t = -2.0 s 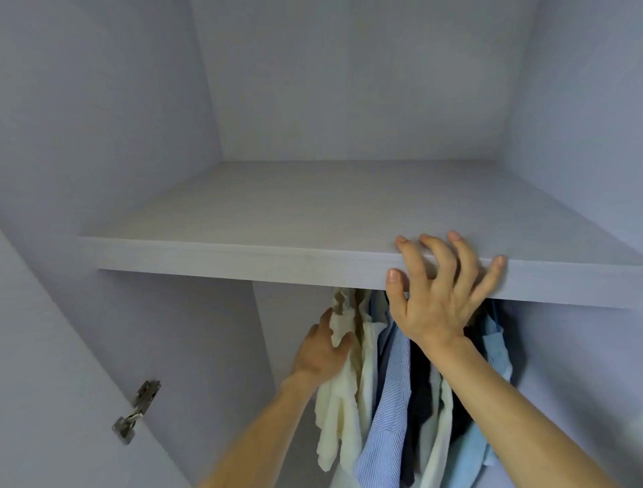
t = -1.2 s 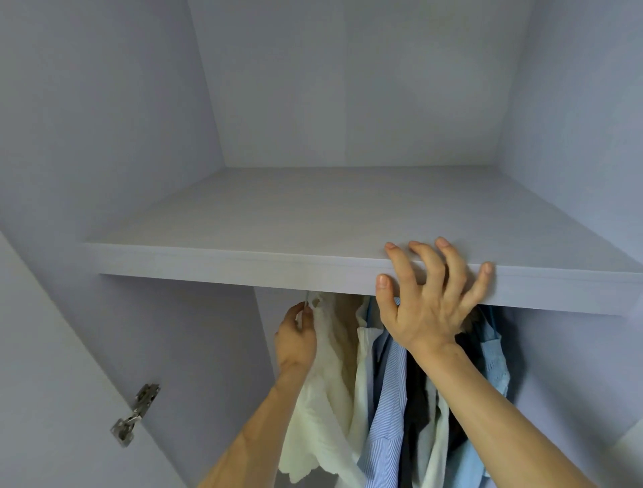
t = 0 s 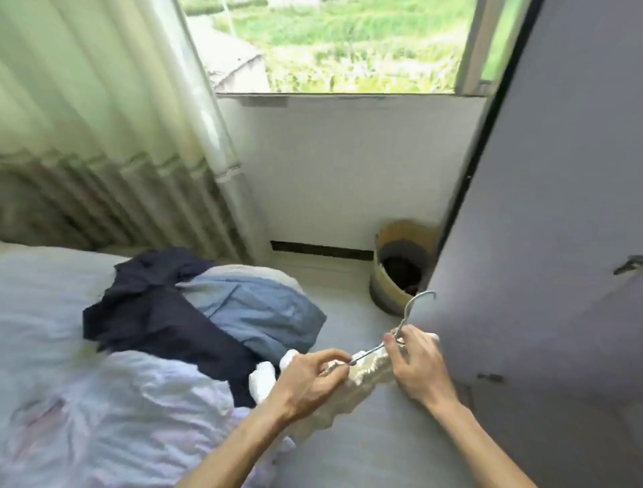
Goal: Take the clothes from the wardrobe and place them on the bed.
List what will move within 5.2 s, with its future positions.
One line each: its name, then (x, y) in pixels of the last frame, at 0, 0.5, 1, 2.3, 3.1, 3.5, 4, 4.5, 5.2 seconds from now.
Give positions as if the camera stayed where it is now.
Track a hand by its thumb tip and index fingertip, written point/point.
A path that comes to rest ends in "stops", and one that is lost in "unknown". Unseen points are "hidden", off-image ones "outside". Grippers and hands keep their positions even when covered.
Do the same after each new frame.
cream ruffled short skirt on hanger: (350, 388) outside outside outside outside stops
left hand: (347, 369)/(355, 364) outside outside outside outside outside (171, 282)/(176, 247) (431, 235)/(460, 207) outside
right hand: (386, 335)/(389, 347) outside outside outside outside outside (249, 291)/(258, 262) (566, 330)/(591, 308) unknown

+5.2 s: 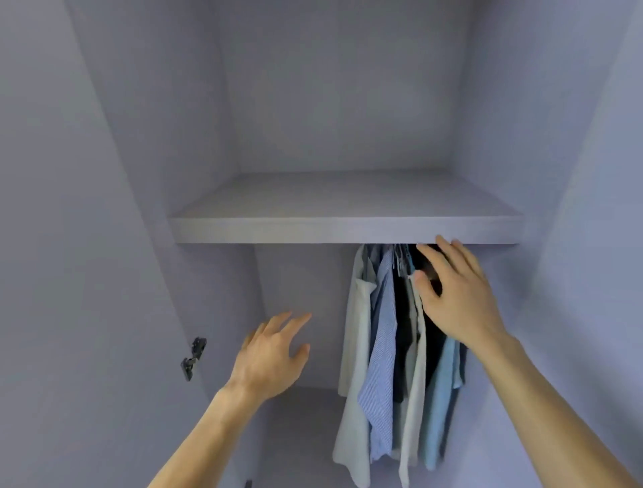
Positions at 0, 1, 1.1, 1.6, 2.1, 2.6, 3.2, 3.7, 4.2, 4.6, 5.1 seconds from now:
long white skirt on blue hanger: (355, 372) (363, 346) (362, 346) (351, 336) (341, 373) outside hidden hidden hidden hidden hidden
left hand: (306, 340)/(307, 306) (367, 274)/(368, 277) (368, 268)/(370, 272) (345, 254)/(348, 254) (327, 320)/(333, 322) outside unknown
right hand: (421, 270)/(423, 245) (402, 222)/(407, 204) (402, 222)/(407, 205) (401, 222)/(407, 208) (398, 244)/(412, 221) (234, 443)/(250, 471) unknown

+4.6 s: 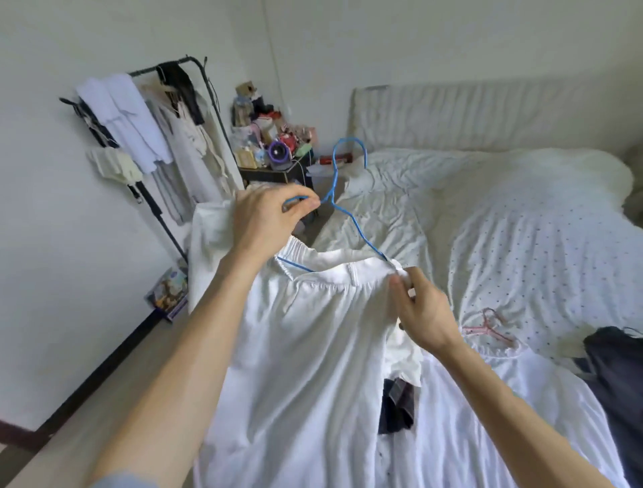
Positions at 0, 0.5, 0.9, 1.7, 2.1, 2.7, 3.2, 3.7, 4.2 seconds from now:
long white skirt on blue hanger: (301, 372) (333, 314) (336, 336) stops
left hand: (317, 196)/(314, 194) (350, 244)/(349, 248) (355, 274)/(356, 262) (369, 317)/(373, 311) (629, 425)/outside unknown
right hand: (393, 275)/(402, 293) (392, 283)/(392, 288) (379, 306)/(398, 291) (429, 338)/(439, 331) outside unknown

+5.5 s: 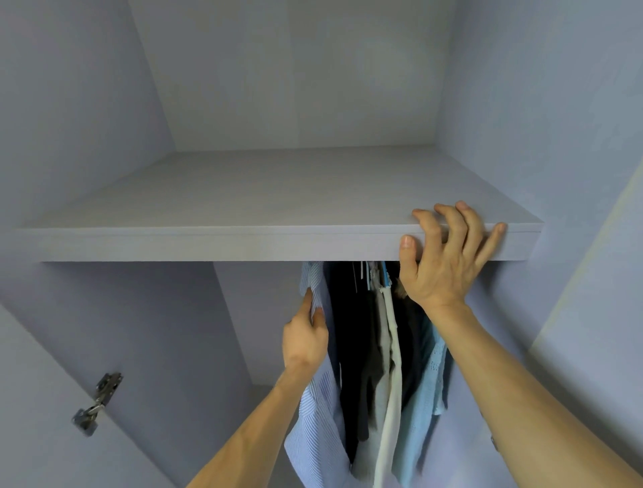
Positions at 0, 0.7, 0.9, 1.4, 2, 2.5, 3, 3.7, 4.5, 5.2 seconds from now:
blue striped shirt on pink hanger: (316, 413) outside outside hidden hidden hidden hidden hidden hidden hidden
left hand: (315, 308)/(305, 286) outside outside unknown
right hand: (413, 231)/(423, 210) (191, 466)/(214, 407) outside unknown

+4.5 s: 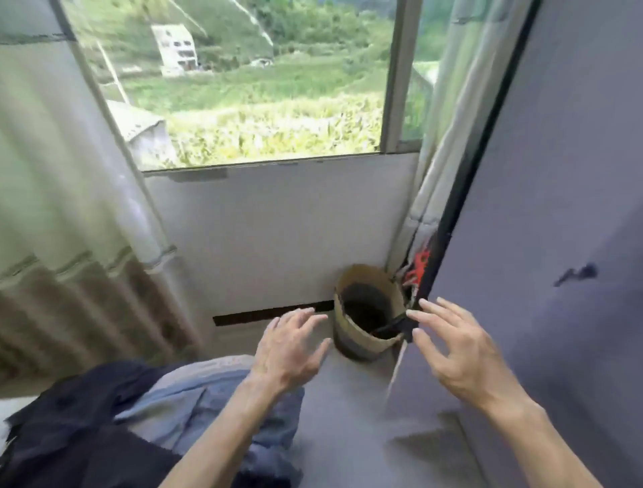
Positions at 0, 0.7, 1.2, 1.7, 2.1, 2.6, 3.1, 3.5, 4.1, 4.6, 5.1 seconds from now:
black long-sleeved top on white wire hanger: outside outside outside outside outside outside outside outside (469, 427) (316, 483) outside
left hand: (330, 341)/(325, 322) outside outside outside outside outside outside outside (433, 407)/(423, 386) outside outside
right hand: (416, 331)/(406, 313) outside unknown

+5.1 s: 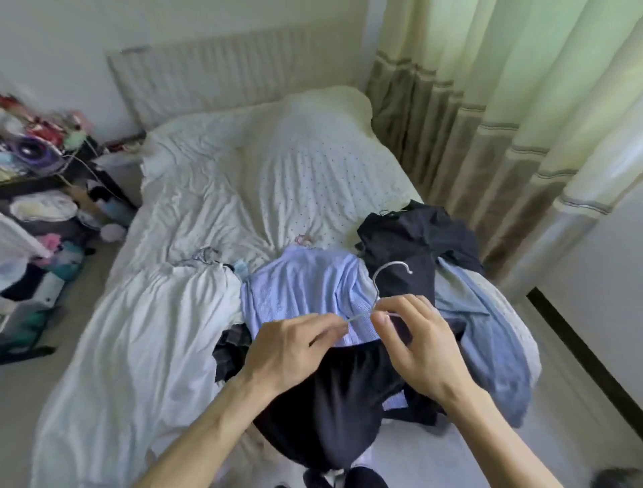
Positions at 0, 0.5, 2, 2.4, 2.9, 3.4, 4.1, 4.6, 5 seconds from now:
black long-sleeved top on white wire hanger: (337, 397) (304, 305) (303, 304) (306, 276) hidden hidden hidden hidden hidden
left hand: (344, 327)/(337, 323) (275, 212)/(277, 220) (293, 260)/(291, 257) (386, 284)/(394, 279) outside unknown
right hand: (379, 312)/(376, 313) (372, 251)/(385, 247) (345, 304)/(345, 291) (416, 279)/(420, 273) outside unknown

